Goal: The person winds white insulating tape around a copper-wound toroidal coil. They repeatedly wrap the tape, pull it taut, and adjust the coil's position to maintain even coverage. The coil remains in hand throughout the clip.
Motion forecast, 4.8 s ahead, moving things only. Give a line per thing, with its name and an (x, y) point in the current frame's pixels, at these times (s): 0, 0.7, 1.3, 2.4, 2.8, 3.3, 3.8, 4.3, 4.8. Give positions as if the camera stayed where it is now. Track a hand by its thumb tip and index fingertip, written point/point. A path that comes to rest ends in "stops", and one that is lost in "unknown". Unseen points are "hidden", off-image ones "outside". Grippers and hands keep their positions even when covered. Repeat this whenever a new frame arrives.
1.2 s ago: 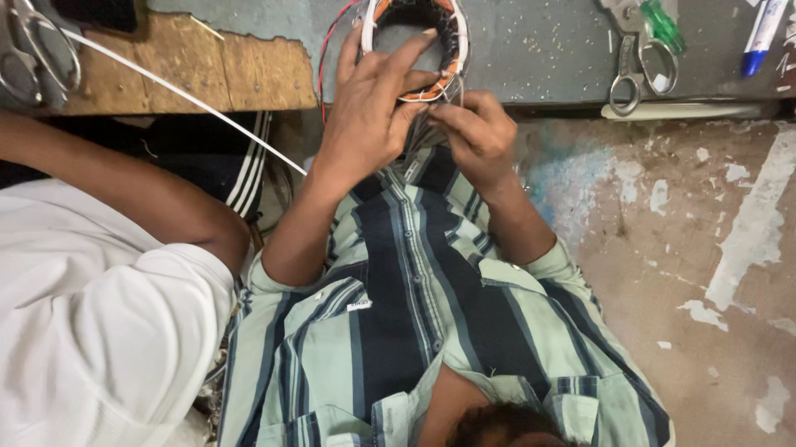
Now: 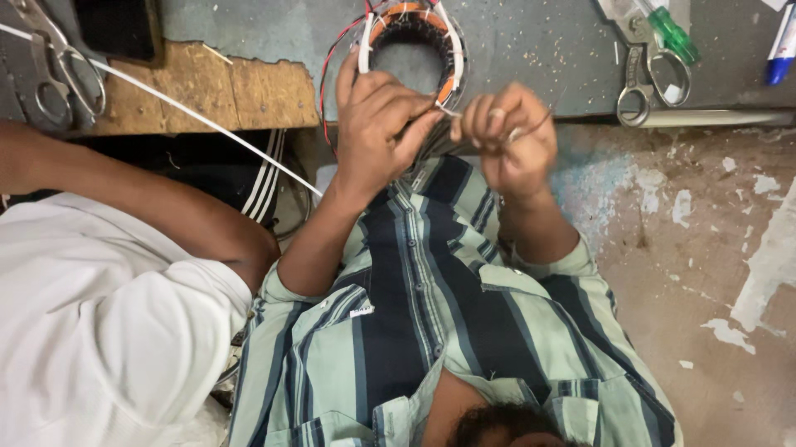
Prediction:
copper-wound ring coil with red lead wires: (409, 56) (412, 60) (434, 52) stops
thin white binding tape: (453, 114) (424, 125) (426, 124) (425, 121) (424, 123) (435, 116) (437, 124) (420, 137) (427, 116)
left hand: (440, 113)/(429, 102) (391, 119)/(415, 90) (413, 147)/(421, 136) (411, 140)/(415, 129) (414, 140)/(417, 128) (418, 132)/(420, 119) (421, 132)/(428, 115) (415, 149)/(418, 140) (428, 170)/(447, 160)
right hand: (497, 127)/(498, 135) (430, 171)/(435, 175) (435, 131)/(450, 118) (460, 123)/(462, 117) (435, 122)/(455, 109) (451, 123)/(461, 116) (445, 143)/(452, 135) (431, 136)/(424, 127) (418, 143)/(417, 127)

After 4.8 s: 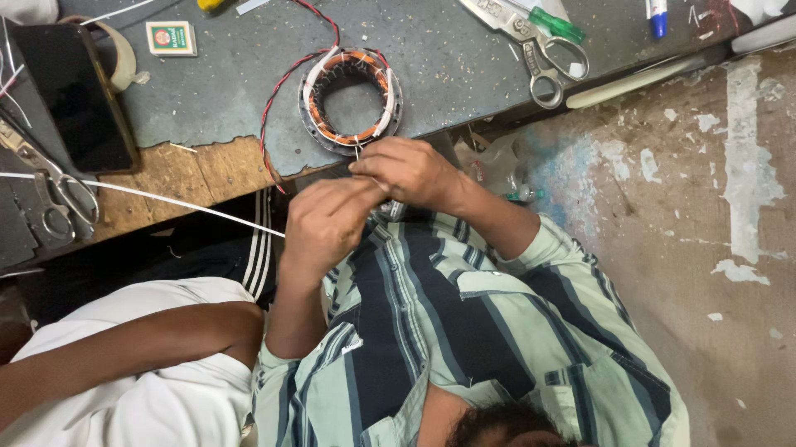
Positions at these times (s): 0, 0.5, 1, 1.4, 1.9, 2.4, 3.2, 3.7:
thin white binding tape: (358, 154) (373, 156) (364, 145) (375, 152) (402, 144) (383, 162) (381, 157) (368, 184)
left hand: (369, 199)/(380, 187) (351, 161)/(349, 156) (351, 163)/(356, 140) (336, 163)/(328, 157) (376, 183)/(372, 172) (371, 180)/(367, 174) (371, 177)/(371, 164) (360, 189)/(364, 171)
right hand: (363, 178)/(357, 165) (370, 155)/(361, 154) (372, 166)/(380, 167) (381, 153)/(399, 154) (409, 120)/(395, 134) (394, 163)/(389, 166) (401, 173)/(397, 169) (398, 201)/(377, 198)

